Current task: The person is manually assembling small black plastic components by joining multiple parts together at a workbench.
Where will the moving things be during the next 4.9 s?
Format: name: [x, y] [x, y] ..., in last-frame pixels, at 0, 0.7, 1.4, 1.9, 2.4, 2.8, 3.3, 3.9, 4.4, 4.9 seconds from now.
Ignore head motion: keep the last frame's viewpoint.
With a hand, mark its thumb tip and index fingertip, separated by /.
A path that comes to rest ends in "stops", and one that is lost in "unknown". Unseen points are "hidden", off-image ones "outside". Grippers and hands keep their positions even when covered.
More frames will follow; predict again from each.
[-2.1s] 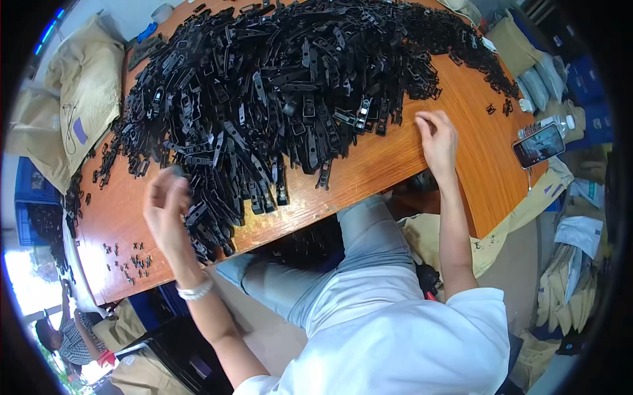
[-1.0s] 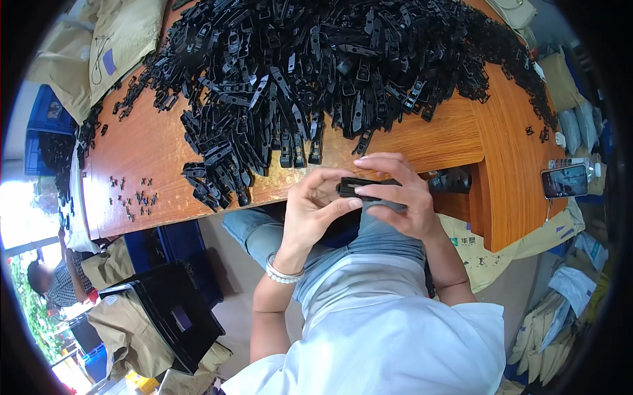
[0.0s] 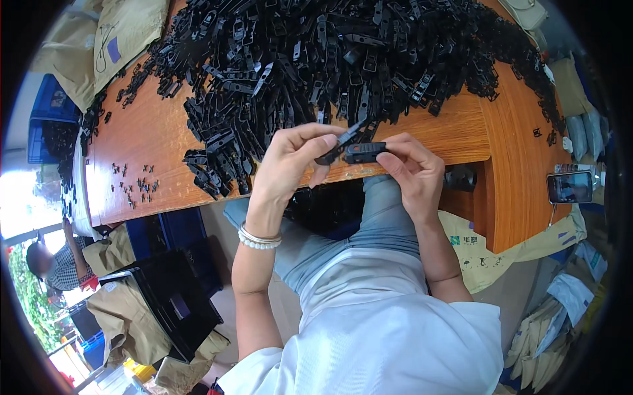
black plastic rectangular frame: [364, 152] [360, 151] [358, 159] [378, 161] [355, 163] [349, 178] [336, 207] hidden hidden hidden
long black plastic lever: [341, 142] [341, 151] [348, 158] [370, 160] [348, 164] [345, 182] hidden hidden hidden hidden
black plastic latch housing: hidden hidden hidden [303, 18] [346, 142] [345, 175] [336, 207] hidden hidden hidden
black plastic rectangular frame: hidden hidden hidden hidden hidden hidden hidden hidden [171, 101] [173, 115]
left hand: [331, 138]/[344, 135] [326, 129]/[342, 159] [360, 166]/[357, 171] [300, 22]/[287, 22] [327, 177]/[343, 128] [341, 197]/[347, 159] [293, 160]/[292, 146] [190, 82]/[186, 89] [169, 100]/[171, 104] [164, 116]/[162, 111]
right hand: [382, 155]/[379, 148] [373, 156]/[374, 154] [372, 165]/[366, 152] [391, 164]/[386, 153] [367, 168]/[368, 150] [356, 183]/[356, 160] [354, 199]/[341, 187] [376, 208]/[369, 197] [389, 192]/[383, 181] [398, 193]/[390, 184]

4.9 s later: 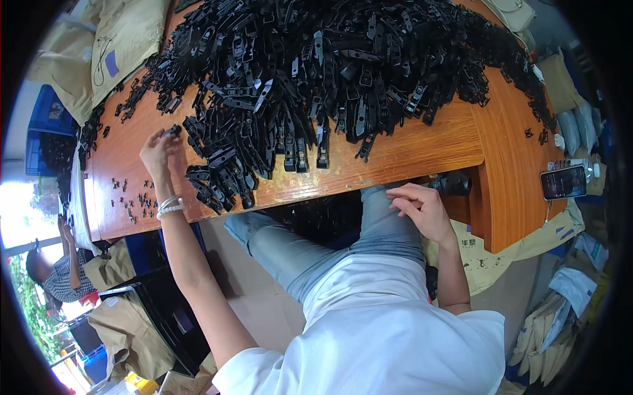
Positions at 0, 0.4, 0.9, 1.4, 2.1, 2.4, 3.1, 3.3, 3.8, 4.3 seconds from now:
black plastic rectangular frame: hidden hidden [221, 150] [429, 197] [432, 181] [427, 183] [394, 185] [407, 191] [416, 177] [396, 181]
small black plastic insert: hidden [528, 131] [528, 131] [528, 131] [521, 132] [518, 133] [411, 185] [425, 188] [425, 177] [404, 180]
long black plastic lever: hidden hidden hidden hidden [389, 150] [389, 150] [389, 150] [389, 150] [388, 154] [381, 180]
left hand: [163, 132]/[161, 127] [165, 148]/[158, 148] [230, 159]/[210, 138] [431, 206]/[440, 187] [431, 190]/[441, 173] [432, 193]/[440, 175] [396, 197]/[396, 171] [399, 198]/[402, 177] [374, 163]/[374, 155] [375, 166]/[377, 193]
right hand: [397, 201]/[389, 193] [397, 196]/[389, 190] [484, 88]/[484, 82] [463, 75]/[461, 70] [519, 125]/[521, 117] [519, 139]/[520, 125] [409, 198]/[411, 188] [412, 206]/[416, 192] [429, 184]/[426, 179] [405, 188]/[410, 186]

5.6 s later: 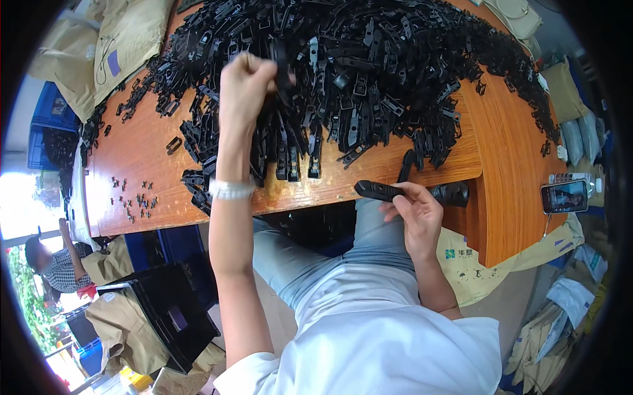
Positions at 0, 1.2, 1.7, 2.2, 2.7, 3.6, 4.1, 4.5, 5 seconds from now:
black plastic rectangular frame: [174, 145] [174, 145] [171, 145] [209, 144] [315, 196] [433, 197] [408, 189] [400, 196] [382, 198]
black plastic rectangular frame: [382, 192] [333, 214] hidden hidden hidden hidden hidden hidden hidden
long black plastic lever: [374, 190] [330, 217] hidden hidden hidden hidden hidden hidden hidden
black plastic latch housing: [282, 67] [329, 212] hidden hidden hidden hidden hidden hidden hidden
small black plastic insert: hidden hidden hidden hidden [440, 160] [437, 198] [412, 190] [406, 196] hidden
long black plastic lever: [405, 166] [405, 166] [405, 166] [405, 166] [405, 166] [406, 162] [391, 184] [384, 194] [370, 196]
left hand: [279, 69]/[276, 66] [332, 233]/[324, 204] [168, 145]/[165, 144] [202, 154]/[195, 139] [313, 212]/[313, 188] [407, 181]/[401, 171] [390, 193]/[389, 187] [379, 204]/[384, 196] [389, 209]/[384, 201]
right hand: [396, 197]/[392, 184] [345, 216]/[345, 191] [350, 229]/[340, 223] [453, 169]/[453, 161] [436, 162]/[445, 154] [436, 205]/[436, 195] [428, 189]/[418, 190] [419, 194]/[411, 199] [392, 204]/[396, 196]

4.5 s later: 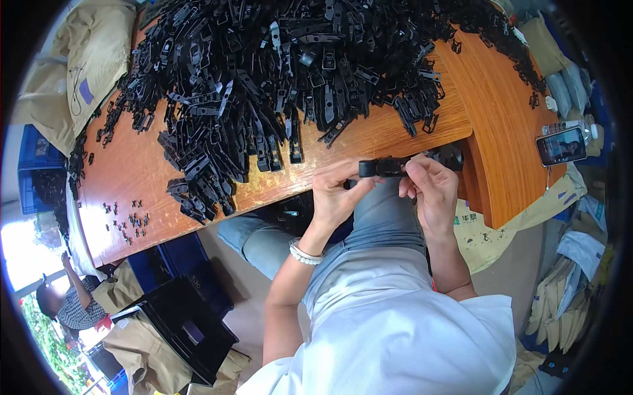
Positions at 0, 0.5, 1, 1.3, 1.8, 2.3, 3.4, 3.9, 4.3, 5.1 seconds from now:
black plastic rectangular frame: [392, 167] [368, 171] [378, 162] [377, 169] [349, 175] [317, 180] [293, 203] hidden hidden hidden
long black plastic lever: [374, 168] [360, 172] [372, 164] [370, 173] [345, 176] [322, 177] [309, 198] hidden hidden hidden
black plastic latch housing: hidden hidden hidden hidden [237, 43] [280, 131] [310, 192] hidden hidden hidden
black plastic rectangular frame: hidden hidden hidden hidden hidden hidden hidden hidden [234, 82] [330, 175]
small black plastic insert: hidden hidden hidden hidden hidden hidden hidden hidden [430, 123] [375, 167]
left hand: [371, 179]/[375, 171] [381, 183]/[375, 175] [265, 44]/[266, 38] [265, 40]/[261, 40] [245, 49]/[239, 50] [260, 125]/[265, 125] [318, 209]/[305, 181] [244, 110]/[249, 94] [245, 91]/[237, 86] [335, 189]/[323, 161]
right hand: [411, 162]/[404, 169] [384, 177]/[388, 168] [398, 161]/[389, 155] [393, 170]/[387, 162] [368, 173]/[362, 166] [351, 171]/[343, 158] [332, 190]/[325, 164] [341, 204]/[329, 197] [419, 145]/[422, 138] [389, 175]/[385, 166]

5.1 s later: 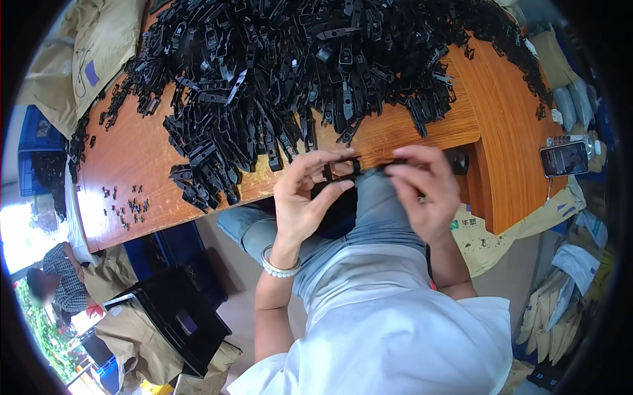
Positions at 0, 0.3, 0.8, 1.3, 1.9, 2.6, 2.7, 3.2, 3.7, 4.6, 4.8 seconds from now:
black plastic rectangular frame: [342, 169] [348, 181] [396, 162] [357, 161] [339, 178] [342, 177] [336, 180] [358, 170] [363, 149] [357, 148] [357, 154]
small black plastic insert: [388, 164] [361, 174] [402, 161] [362, 163] [345, 176] [347, 175] hidden hidden hidden hidden hidden
long black plastic lever: [310, 135] [310, 135] [310, 135] [304, 156] [319, 182] [323, 178] [319, 182] [345, 168] [356, 143] [349, 147] [347, 155]
black plastic latch housing: hidden hidden hidden hidden hidden hidden hidden hidden hidden [295, 77] [280, 81]
left hand: [346, 183]/[336, 154] [348, 192]/[344, 163] [300, 137]/[299, 132] [307, 170]/[300, 171] [304, 171]/[326, 189] [313, 171]/[331, 193] [331, 177]/[338, 190] [359, 167]/[356, 164] [342, 57]/[337, 59] [297, 74]/[286, 76] [277, 79]/[263, 74]
right hand: [400, 174]/[397, 164] [367, 188]/[359, 182] [415, 159]/[402, 157] [373, 172]/[370, 164] [354, 179]/[354, 177] [357, 180]/[357, 180] [355, 185]/[357, 183] [372, 168]/[368, 155] [377, 152]/[375, 145] [371, 154]/[368, 145] [372, 160]/[369, 148]

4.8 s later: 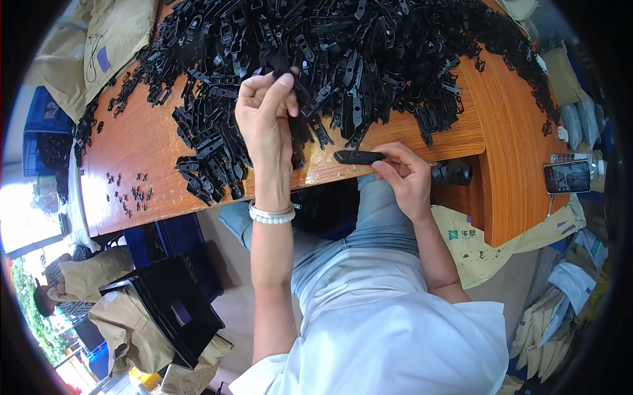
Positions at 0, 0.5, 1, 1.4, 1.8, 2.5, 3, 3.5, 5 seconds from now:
black plastic rectangular frame: [362, 157] [366, 177] [349, 189] hidden hidden hidden hidden hidden hidden
long black plastic lever: [352, 157] [358, 178] [345, 194] hidden hidden hidden hidden hidden hidden
black plastic latch housing: [291, 81] [345, 163] [345, 188] hidden hidden hidden hidden hidden hidden
black plastic rectangular frame: hidden hidden hidden hidden hidden [286, 94] [254, 114] [269, 146] [385, 144]
left hand: [288, 79]/[274, 73] [348, 179]/[342, 145] [351, 208]/[348, 176] [239, 156]/[241, 155] [168, 113]/[168, 109] [291, 97]/[276, 99] [267, 116]/[249, 107] [277, 151]/[262, 131] [328, 57]/[315, 54]
right hand: [377, 164]/[374, 152] [374, 185]/[376, 168] [367, 192]/[364, 167] [359, 199]/[347, 191] [369, 202]/[360, 197] [368, 207]/[364, 199] [429, 151]/[427, 146] [308, 98]/[305, 94] [399, 153]/[394, 147]

